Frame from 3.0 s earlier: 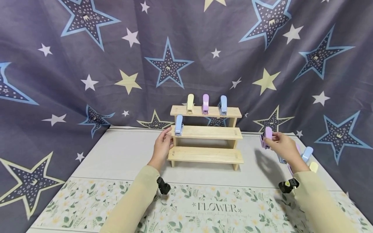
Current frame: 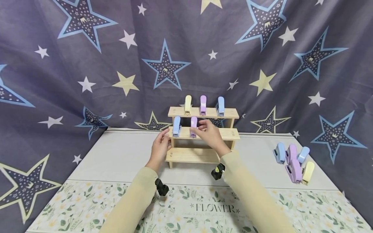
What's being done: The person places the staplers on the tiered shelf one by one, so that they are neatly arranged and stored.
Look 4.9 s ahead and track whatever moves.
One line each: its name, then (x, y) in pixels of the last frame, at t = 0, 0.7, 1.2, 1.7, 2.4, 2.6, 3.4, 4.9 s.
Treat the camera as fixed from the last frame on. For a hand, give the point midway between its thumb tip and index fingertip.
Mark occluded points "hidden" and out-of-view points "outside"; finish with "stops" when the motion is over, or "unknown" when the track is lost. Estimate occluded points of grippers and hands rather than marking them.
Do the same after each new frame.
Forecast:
purple stapler: (294, 171) (294, 171) (294, 171) (294, 171) (293, 171) (291, 171) (283, 161) (217, 129)
right hand: (192, 125) (224, 135) (264, 144) (291, 157) (291, 169) (288, 172) (279, 162) (214, 130)

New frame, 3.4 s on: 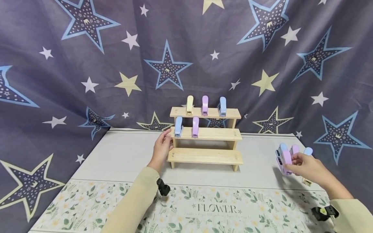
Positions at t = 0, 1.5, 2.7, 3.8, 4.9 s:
purple stapler: (285, 162) (219, 129) (213, 127) stops
right hand: (282, 162) (215, 130) (209, 128) (242, 135) (282, 150)

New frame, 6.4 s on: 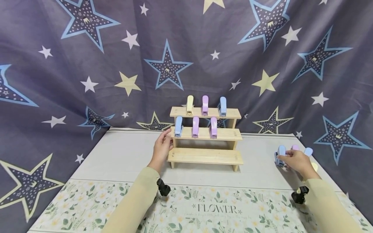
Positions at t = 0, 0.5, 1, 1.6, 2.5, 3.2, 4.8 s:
blue stapler: (280, 155) (276, 148) (264, 137) (242, 130) (232, 128) stops
right hand: (277, 155) (271, 148) (261, 136) (240, 130) (229, 127) (237, 131) (312, 167)

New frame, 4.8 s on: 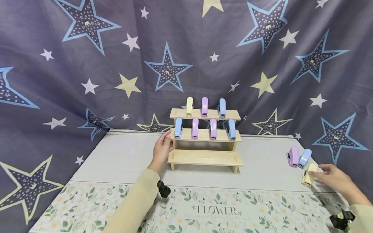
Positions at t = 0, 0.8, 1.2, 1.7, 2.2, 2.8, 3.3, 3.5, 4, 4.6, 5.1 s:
pale yellow stapler: (309, 175) (308, 175) (304, 175) (285, 166) (253, 157) (213, 154) (191, 152) (187, 151) stops
right hand: (310, 168) (305, 174) (300, 173) (281, 165) (249, 157) (210, 154) (188, 152) (184, 151) (182, 150) (185, 151) (203, 153)

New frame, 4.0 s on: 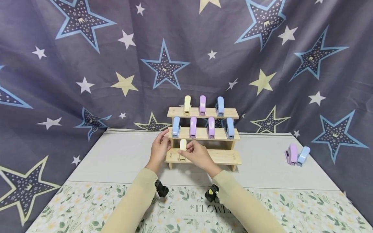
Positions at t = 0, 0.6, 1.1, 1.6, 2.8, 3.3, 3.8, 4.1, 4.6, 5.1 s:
purple stapler: (291, 155) (291, 155) (291, 155) (291, 155) (291, 155) (292, 155) (288, 155) (287, 156) (285, 157) (276, 152)
right hand: (179, 150) (183, 150) (201, 152) (233, 149) (293, 148) (291, 149) (285, 155) (283, 157) (281, 157) (272, 153)

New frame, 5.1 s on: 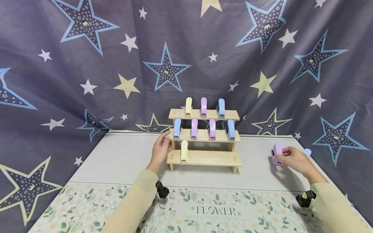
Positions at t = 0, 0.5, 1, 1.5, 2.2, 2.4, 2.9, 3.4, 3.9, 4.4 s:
purple stapler: (277, 153) (261, 152) (243, 153) (222, 157) (205, 153) stops
right hand: (273, 155) (257, 152) (240, 155) (219, 158) (202, 155) (200, 154) (199, 154) (201, 153) (218, 154) (252, 152)

